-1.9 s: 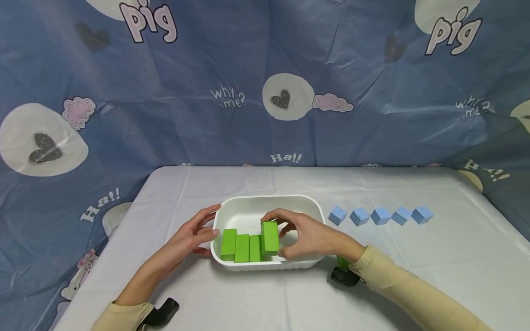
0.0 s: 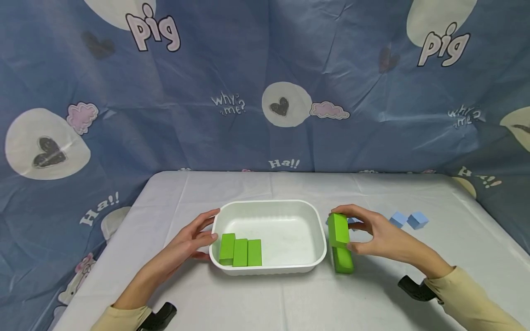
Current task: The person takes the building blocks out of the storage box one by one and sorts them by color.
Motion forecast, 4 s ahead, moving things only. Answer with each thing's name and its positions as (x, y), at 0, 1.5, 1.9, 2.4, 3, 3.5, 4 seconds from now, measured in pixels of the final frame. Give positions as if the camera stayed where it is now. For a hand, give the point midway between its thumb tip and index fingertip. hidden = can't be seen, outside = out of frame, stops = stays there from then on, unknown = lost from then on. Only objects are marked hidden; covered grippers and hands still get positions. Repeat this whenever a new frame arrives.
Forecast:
green rectangular block: (339, 230) (370, 253) stops
right hand: (335, 229) (364, 251) (364, 252) (365, 250) (360, 237) (338, 230) (315, 225)

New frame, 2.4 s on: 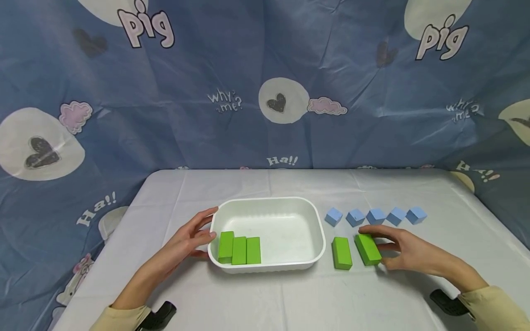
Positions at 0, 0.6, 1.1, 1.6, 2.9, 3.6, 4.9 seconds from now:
right hand: (364, 246) (358, 233) (336, 227) (313, 222) (254, 246) (246, 251) (250, 239)

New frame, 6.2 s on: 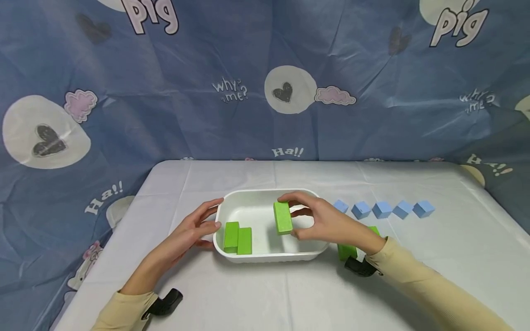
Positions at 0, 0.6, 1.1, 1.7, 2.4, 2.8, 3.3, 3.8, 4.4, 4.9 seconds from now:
green rectangular block: (282, 218) (316, 217) (337, 215) (365, 216) (388, 224) (396, 233) (396, 239) (398, 239) stops
right hand: (281, 216) (313, 215) (336, 213) (362, 215) (386, 222) (394, 230) (394, 236) (395, 237) (396, 238) (399, 234)

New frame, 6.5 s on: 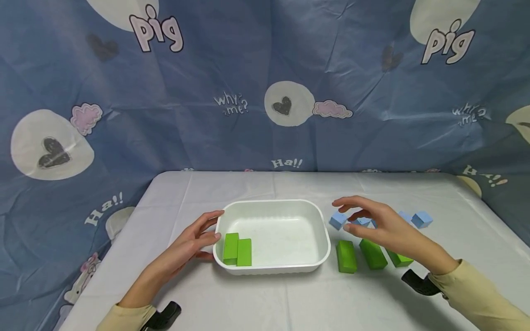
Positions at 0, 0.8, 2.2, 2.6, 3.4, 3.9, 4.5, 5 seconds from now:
green rectangular block: (244, 252) (244, 252) (245, 252) (245, 250) (247, 246) (246, 233) (256, 228) (272, 223)
right hand: (334, 217) (284, 236) (239, 252) (239, 250) (242, 247) (244, 233) (254, 227) (270, 222)

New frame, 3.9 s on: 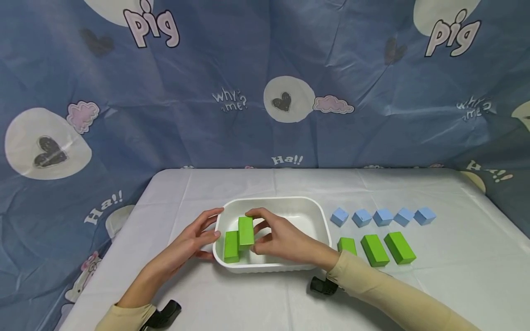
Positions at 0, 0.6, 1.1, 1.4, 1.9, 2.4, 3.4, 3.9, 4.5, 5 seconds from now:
green rectangular block: (246, 232) (256, 226) (272, 221) (284, 216) (303, 211) (320, 209) (369, 204) (390, 206) (412, 221) (425, 236)
right hand: (244, 231) (253, 226) (269, 221) (281, 218) (300, 214) (319, 210) (368, 205) (388, 205) (407, 220) (421, 234)

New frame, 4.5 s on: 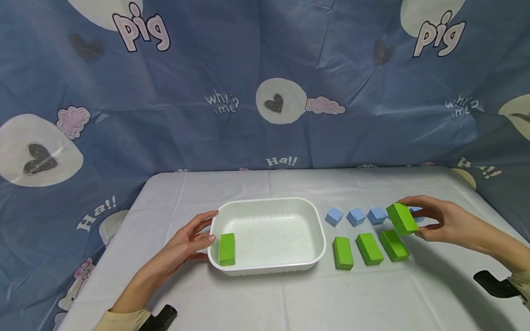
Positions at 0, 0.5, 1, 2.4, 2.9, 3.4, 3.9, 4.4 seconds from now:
green rectangular block: (402, 219) (416, 234) (415, 242) stops
right hand: (399, 217) (413, 231) (412, 239) (405, 221) (375, 213) (339, 218) (302, 227) (267, 234)

